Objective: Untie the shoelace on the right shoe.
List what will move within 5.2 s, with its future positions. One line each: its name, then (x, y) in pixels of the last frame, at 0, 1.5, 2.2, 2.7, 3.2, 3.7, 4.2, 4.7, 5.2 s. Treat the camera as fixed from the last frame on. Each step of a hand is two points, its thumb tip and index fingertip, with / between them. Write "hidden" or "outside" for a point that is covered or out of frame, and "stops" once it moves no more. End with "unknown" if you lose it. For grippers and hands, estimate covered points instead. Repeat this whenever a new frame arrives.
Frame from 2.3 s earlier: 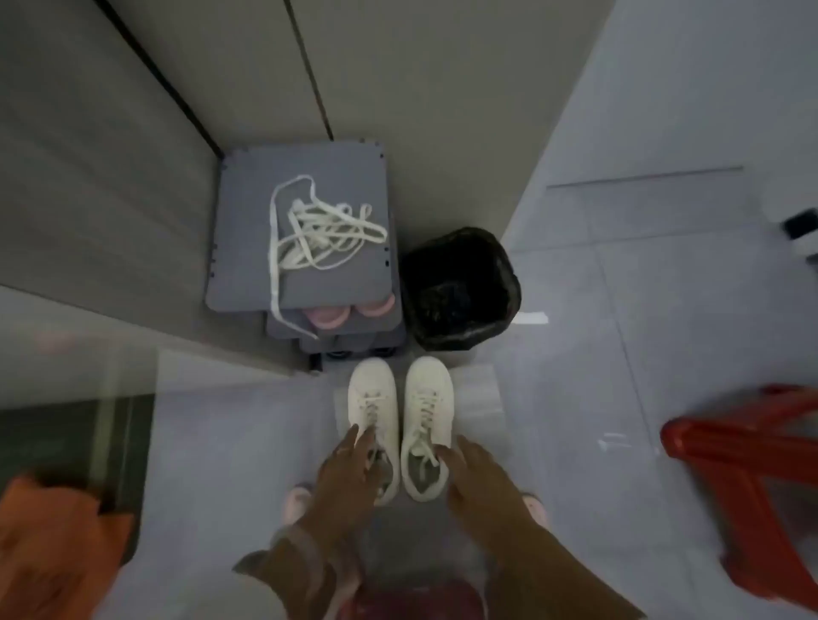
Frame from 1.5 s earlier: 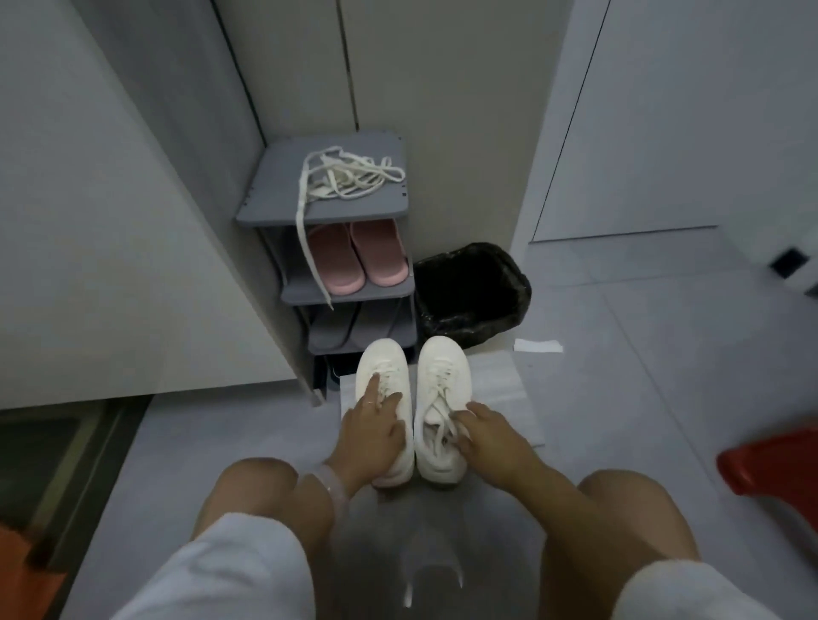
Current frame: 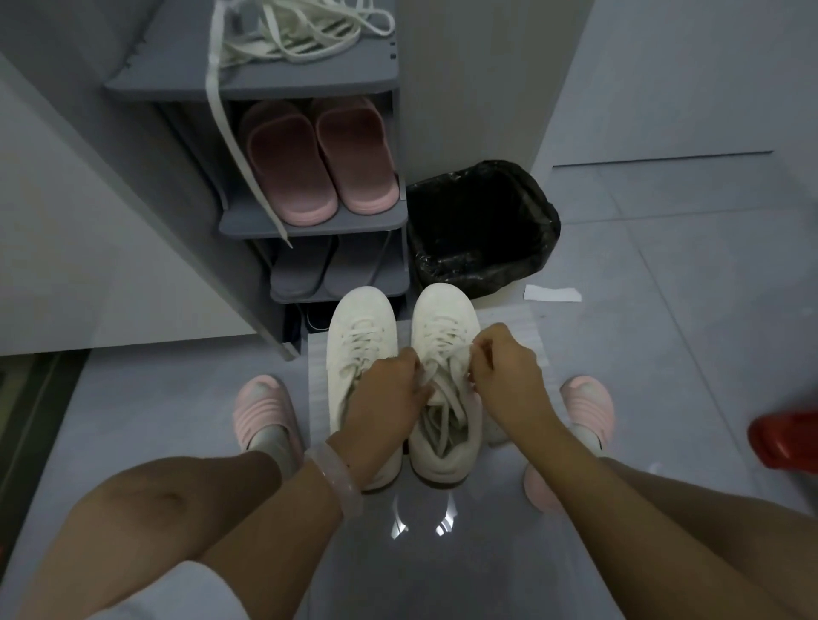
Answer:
white shoelace: (446, 371) (451, 359) (449, 360) (452, 357) (452, 350) (446, 349) (442, 345) (437, 343) (447, 348)
left hand: (431, 377)/(416, 368) (424, 383)/(424, 347) (424, 401)/(416, 350) (435, 357)/(431, 351) (439, 348)/(431, 342) (435, 355)/(416, 360) (427, 348)/(418, 345) (393, 298)/(382, 307) (422, 355)/(423, 371)
right hand: (470, 346)/(474, 348) (468, 366)/(468, 376) (466, 371)/(462, 374) (468, 363)/(481, 349) (448, 391)/(459, 339) (445, 396)/(479, 340) (447, 393)/(465, 346) (458, 402)/(479, 366) (455, 400)/(478, 363)

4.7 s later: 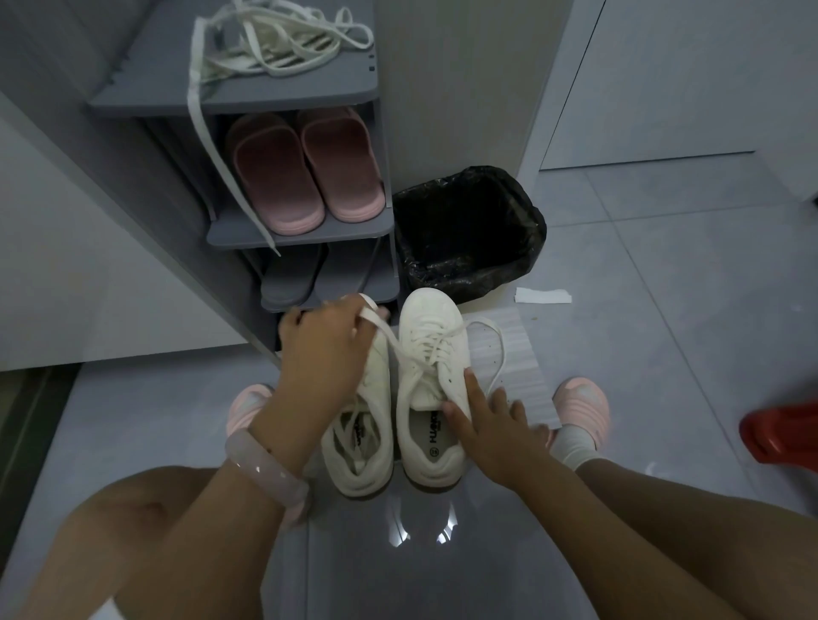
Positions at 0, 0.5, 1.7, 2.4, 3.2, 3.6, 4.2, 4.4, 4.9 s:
white shoelace: (424, 348) (435, 353) (429, 351) (427, 349) (448, 341) (432, 354) (434, 352) (442, 342) (433, 344)
left hand: (378, 304)/(368, 314) (409, 360)/(410, 376) (414, 441)/(384, 367) (414, 402)/(369, 338) (414, 406)/(373, 343) (409, 406)/(368, 340) (410, 403)/(370, 341) (409, 403)/(371, 341) (409, 349)/(412, 344)
right hand: (447, 406)/(468, 369) (444, 404)/(467, 367) (454, 343)/(451, 340) (448, 359)/(451, 369) (506, 305)/(498, 303) (452, 354)/(452, 364) (448, 361)/(452, 371) (471, 336)/(470, 337) (441, 371)/(467, 345)

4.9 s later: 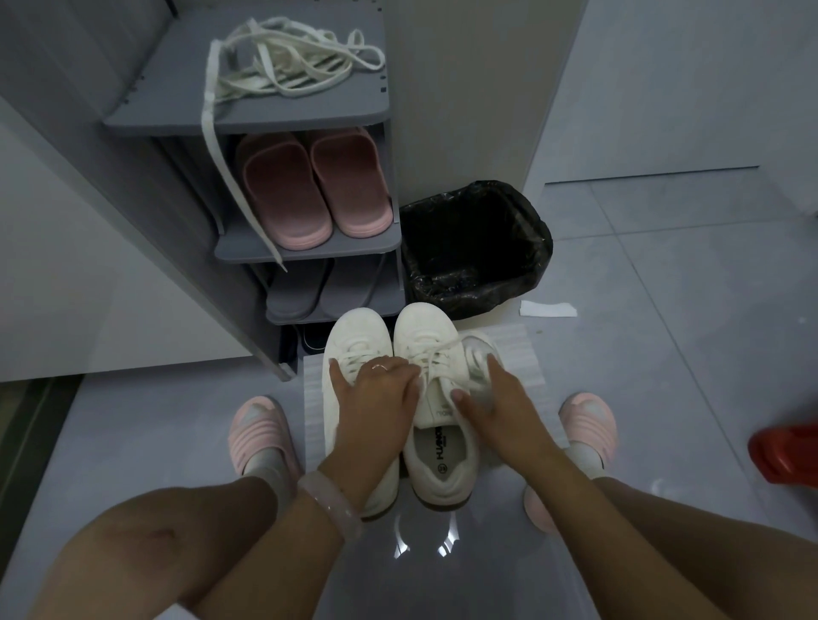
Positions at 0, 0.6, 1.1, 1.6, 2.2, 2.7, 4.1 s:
white shoelace: (441, 362) (453, 365) (450, 364) (446, 366) (445, 370) (446, 370) (423, 364)
left hand: (416, 366)/(419, 361) (412, 353)/(410, 359) (402, 348)/(402, 353) (381, 322)/(384, 333) (388, 344)/(386, 354) (414, 372)/(405, 379) (424, 451)/(417, 377)
right hand: (448, 388)/(474, 362) (441, 428)/(480, 413) (440, 428)/(456, 392) (438, 427)/(456, 396) (444, 437)/(462, 405) (443, 434)/(463, 409) (462, 352)/(457, 350)

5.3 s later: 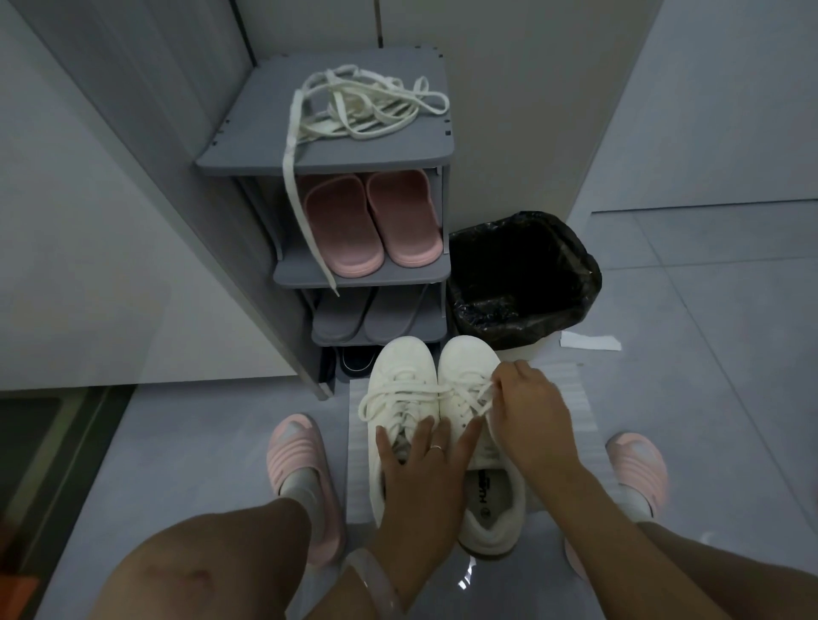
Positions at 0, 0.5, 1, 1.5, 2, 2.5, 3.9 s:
white shoelace: (469, 394) (471, 396) (466, 399) (472, 395) (487, 396) (537, 376) (497, 415)
left hand: (449, 510)/(467, 427) (459, 504)/(471, 426) (465, 510)/(471, 427) (468, 507)/(470, 428) (463, 521)/(468, 430) (462, 508)/(468, 426) (462, 408)/(459, 408)
right hand: (492, 397)/(493, 389) (509, 370)/(509, 378) (501, 398)/(504, 410) (496, 402)/(503, 418) (498, 399)/(502, 420) (647, 297)/(648, 299) (480, 467)/(546, 403)

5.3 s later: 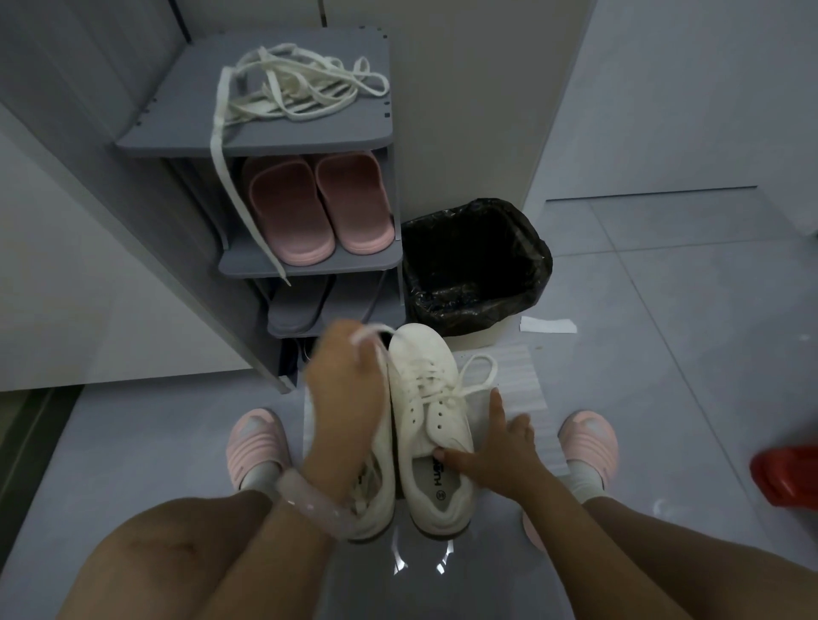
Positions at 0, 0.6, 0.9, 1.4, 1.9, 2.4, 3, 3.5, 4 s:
white shoelace: (432, 380) (438, 382) (429, 371) (424, 379) (421, 377) (457, 382) (449, 381) (440, 381) (439, 381)
left hand: (354, 325)/(360, 325) (413, 381)/(410, 381) (394, 349)/(394, 353) (413, 413)/(399, 378) (420, 479)/(400, 433) (405, 476)/(402, 408) (399, 461)/(401, 398) (407, 443)/(414, 394) (407, 446)/(419, 400)
right hand: (434, 448)/(501, 385) (430, 450)/(498, 386) (423, 388)/(449, 342) (435, 379)/(443, 381) (432, 369)/(440, 379) (485, 368)/(491, 365) (468, 375)/(480, 357) (449, 379)/(446, 390) (455, 369)/(451, 376)

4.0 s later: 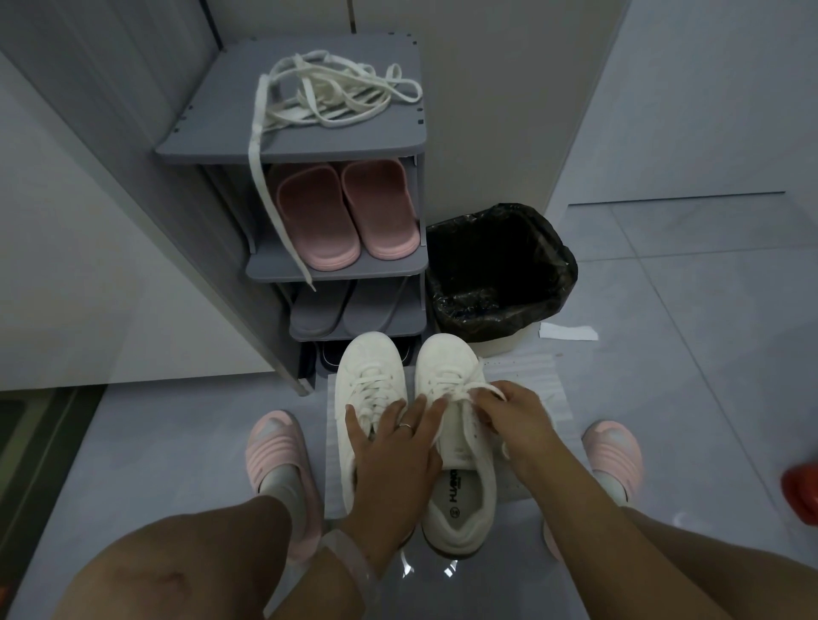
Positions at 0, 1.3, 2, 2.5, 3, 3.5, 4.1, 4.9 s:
white shoelace: (465, 390) (486, 390) (495, 396) (479, 393) stops
left hand: (434, 455)/(445, 409) (432, 448)/(431, 397) (440, 441)/(440, 407) (431, 386)/(432, 384) (437, 383)/(438, 375) (433, 369)/(429, 370) (435, 372)/(419, 372) (431, 363)/(426, 373)
right hand: (482, 378)/(478, 385) (513, 366)/(518, 369) (540, 361)/(537, 355) (450, 428)/(479, 384) (447, 429)/(486, 383) stops

